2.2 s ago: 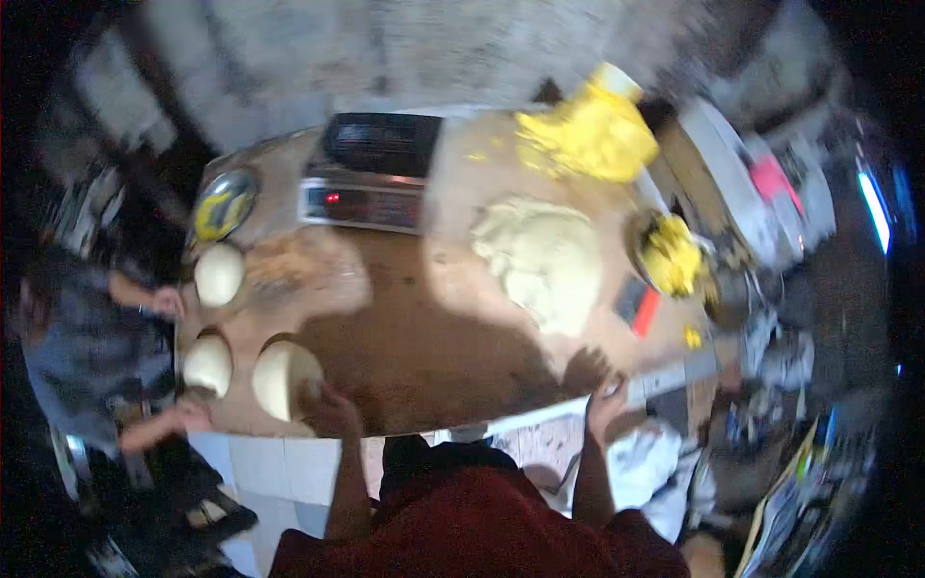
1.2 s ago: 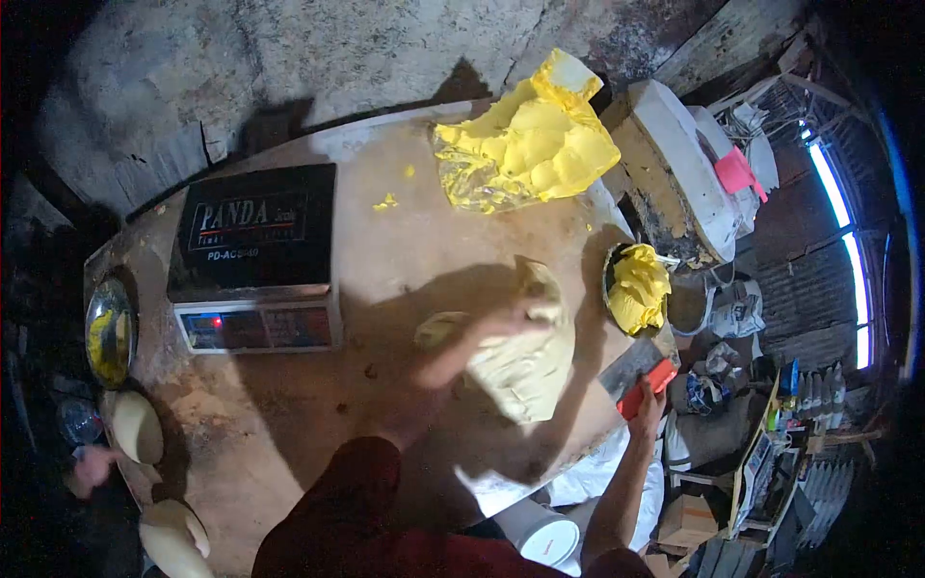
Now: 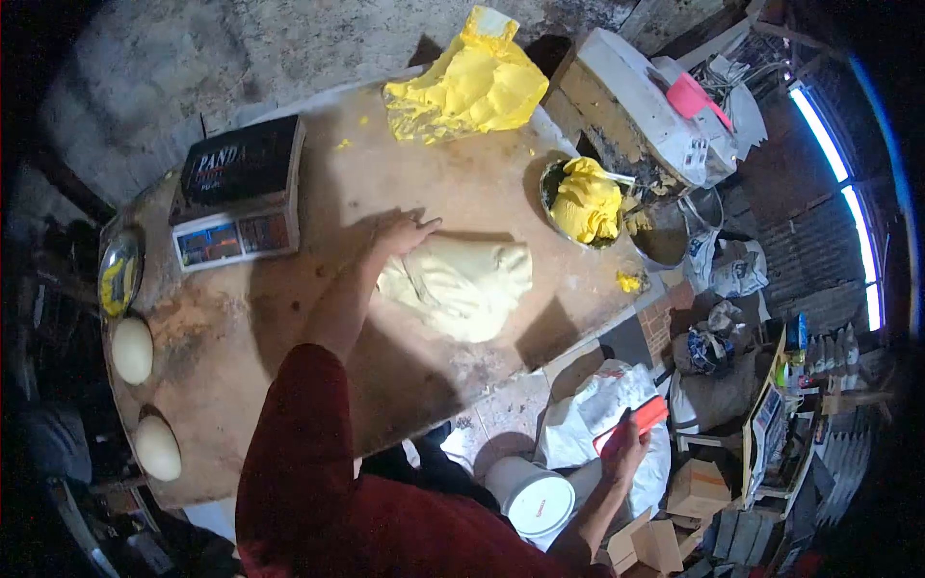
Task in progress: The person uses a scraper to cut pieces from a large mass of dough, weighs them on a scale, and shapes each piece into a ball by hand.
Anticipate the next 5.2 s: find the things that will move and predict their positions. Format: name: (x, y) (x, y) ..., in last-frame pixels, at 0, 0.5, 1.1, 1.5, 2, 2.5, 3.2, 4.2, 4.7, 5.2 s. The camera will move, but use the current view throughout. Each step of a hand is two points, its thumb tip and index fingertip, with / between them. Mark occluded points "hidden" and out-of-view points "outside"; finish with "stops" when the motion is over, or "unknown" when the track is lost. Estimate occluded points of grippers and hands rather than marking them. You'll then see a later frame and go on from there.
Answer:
dough scraper with red handle: (630, 419) (456, 333) (340, 260) (369, 308) (405, 343) (414, 390) (544, 417) (352, 304) (431, 343) (448, 367)
large mass of dough: (460, 283) (451, 298) (439, 322) (458, 283) (458, 283) (458, 283) (458, 288) (388, 287) stops
cut portion of dough: hidden hidden hidden (324, 422) (133, 139) (219, 161) stops
small piece of dough: hidden hidden hidden hidden hidden hidden hidden (393, 376) (211, 222) hidden
left hand: (440, 213)/(426, 206) (412, 297)/(387, 267) (362, 410)/(346, 388) (292, 440)/(286, 426) (119, 140)/(128, 121) (285, 142)/(268, 112) (424, 311)/(426, 299) (380, 374)/(375, 352) (198, 227)/(202, 212) (210, 112)/(217, 116)
right hand: (632, 416)/(636, 409) (474, 352)/(480, 324) (349, 263)/(359, 252) (376, 321)/(382, 300) (437, 343)/(462, 320) (454, 388)/(479, 370) (564, 412)/(582, 393) (375, 315)/(380, 296) (467, 340)/(476, 333) (487, 367)/(502, 353)

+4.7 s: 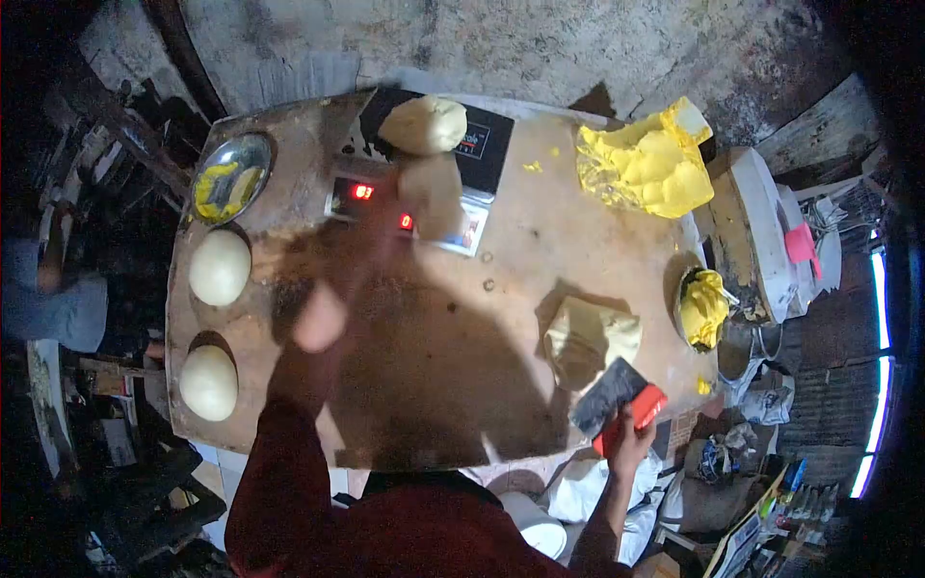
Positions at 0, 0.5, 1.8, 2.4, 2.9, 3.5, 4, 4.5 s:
dough scraper with red handle: (619, 405) (625, 428) (547, 311) (633, 379) (662, 446) (529, 356) (560, 335) (639, 430)
large mass of dough: (593, 341) (593, 341) (593, 341) (593, 341) (607, 372) (587, 355) stops
small piece of dough: hidden hidden hidden hidden hidden (503, 374) (416, 104) hidden
left hand: (416, 195)/(419, 178) (453, 74)/(452, 81) (463, 321)/(475, 319) (498, 138)/(490, 117) (582, 308)/(555, 286) (497, 376)/(493, 375) (456, 122)/(435, 91) (523, 290)/(513, 283)
right hand: (629, 406)/(634, 402) (635, 431)/(645, 423) (549, 320)/(560, 306) (643, 385)/(663, 375) (671, 450)/(680, 438) (531, 359)/(544, 349) (567, 331)/(576, 323) (648, 433)/(663, 423)

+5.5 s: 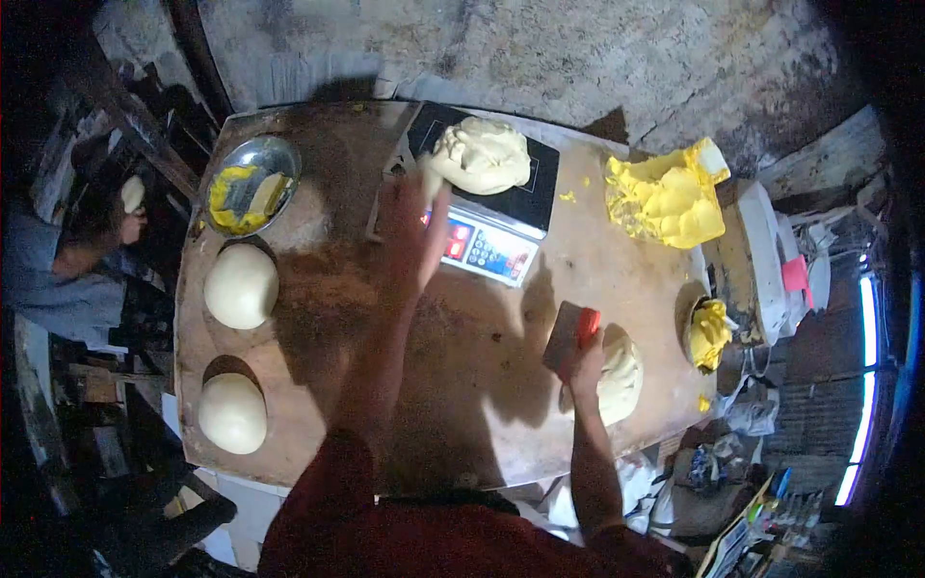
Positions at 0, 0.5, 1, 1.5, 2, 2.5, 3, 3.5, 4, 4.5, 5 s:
dough scraper with red handle: (572, 340) (670, 423) (668, 468) (617, 439) (589, 301) (406, 142) (590, 217) (706, 427) (700, 414) (513, 203) (404, 123)
left hand: (448, 193)/(426, 172) (577, 125)/(561, 123) (589, 420)/(574, 406) (572, 411)/(565, 404) (450, 147)/(435, 130) (403, 168)/(402, 157) (570, 405)/(563, 368) (614, 419)/(606, 388) (667, 266)/(647, 242) (428, 155)/(420, 141) (412, 239)/(410, 228)
right hand: (575, 344)/(587, 335) (677, 423)/(690, 417) (676, 469)/(689, 462) (616, 444)/(627, 436) (598, 312)/(610, 300) (413, 142)/(426, 122) (605, 207)/(616, 197) (715, 424)/(720, 413) (708, 412)/(711, 402) (522, 201)/(540, 179) (405, 119)/(416, 105)

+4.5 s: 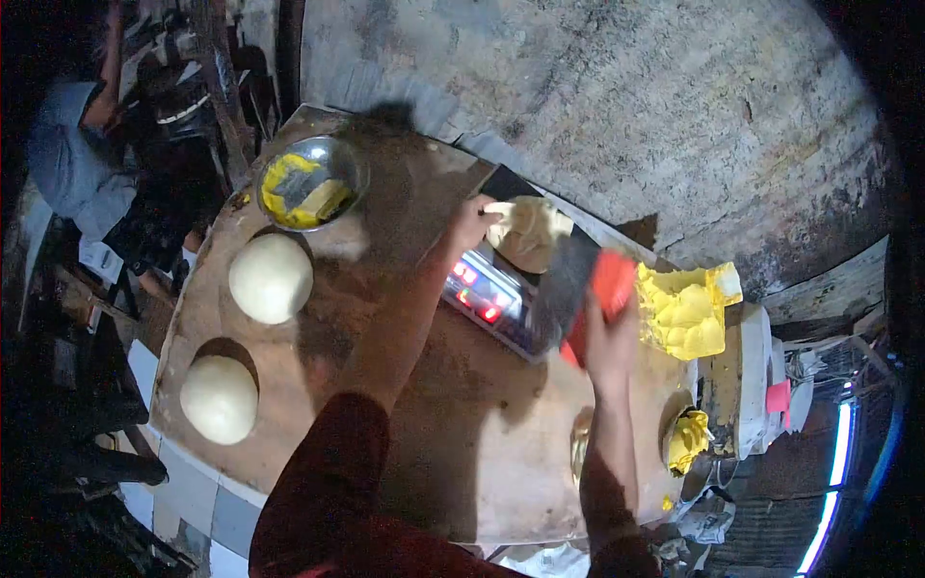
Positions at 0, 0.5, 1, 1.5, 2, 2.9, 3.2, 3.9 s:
dough scraper with red handle: (584, 296) (489, 184) (660, 521) (622, 491) stops
small piece of dough: hidden (472, 302) (602, 454) hidden hidden hidden hidden hidden
left hand: (500, 221)/(494, 204) (469, 296)/(467, 284) (610, 478)/(615, 457) (453, 503)/(451, 495) (468, 267)/(459, 255) (560, 472)/(553, 442) (603, 486)/(606, 466) (441, 326)/(438, 325)
right hand: (589, 295)/(607, 280) (491, 180)/(503, 170) (667, 520)/(684, 517) (639, 489)/(638, 488) (589, 396)/(596, 390) (658, 410)/(647, 403) (666, 507)/(659, 504) (476, 231)/(512, 203)

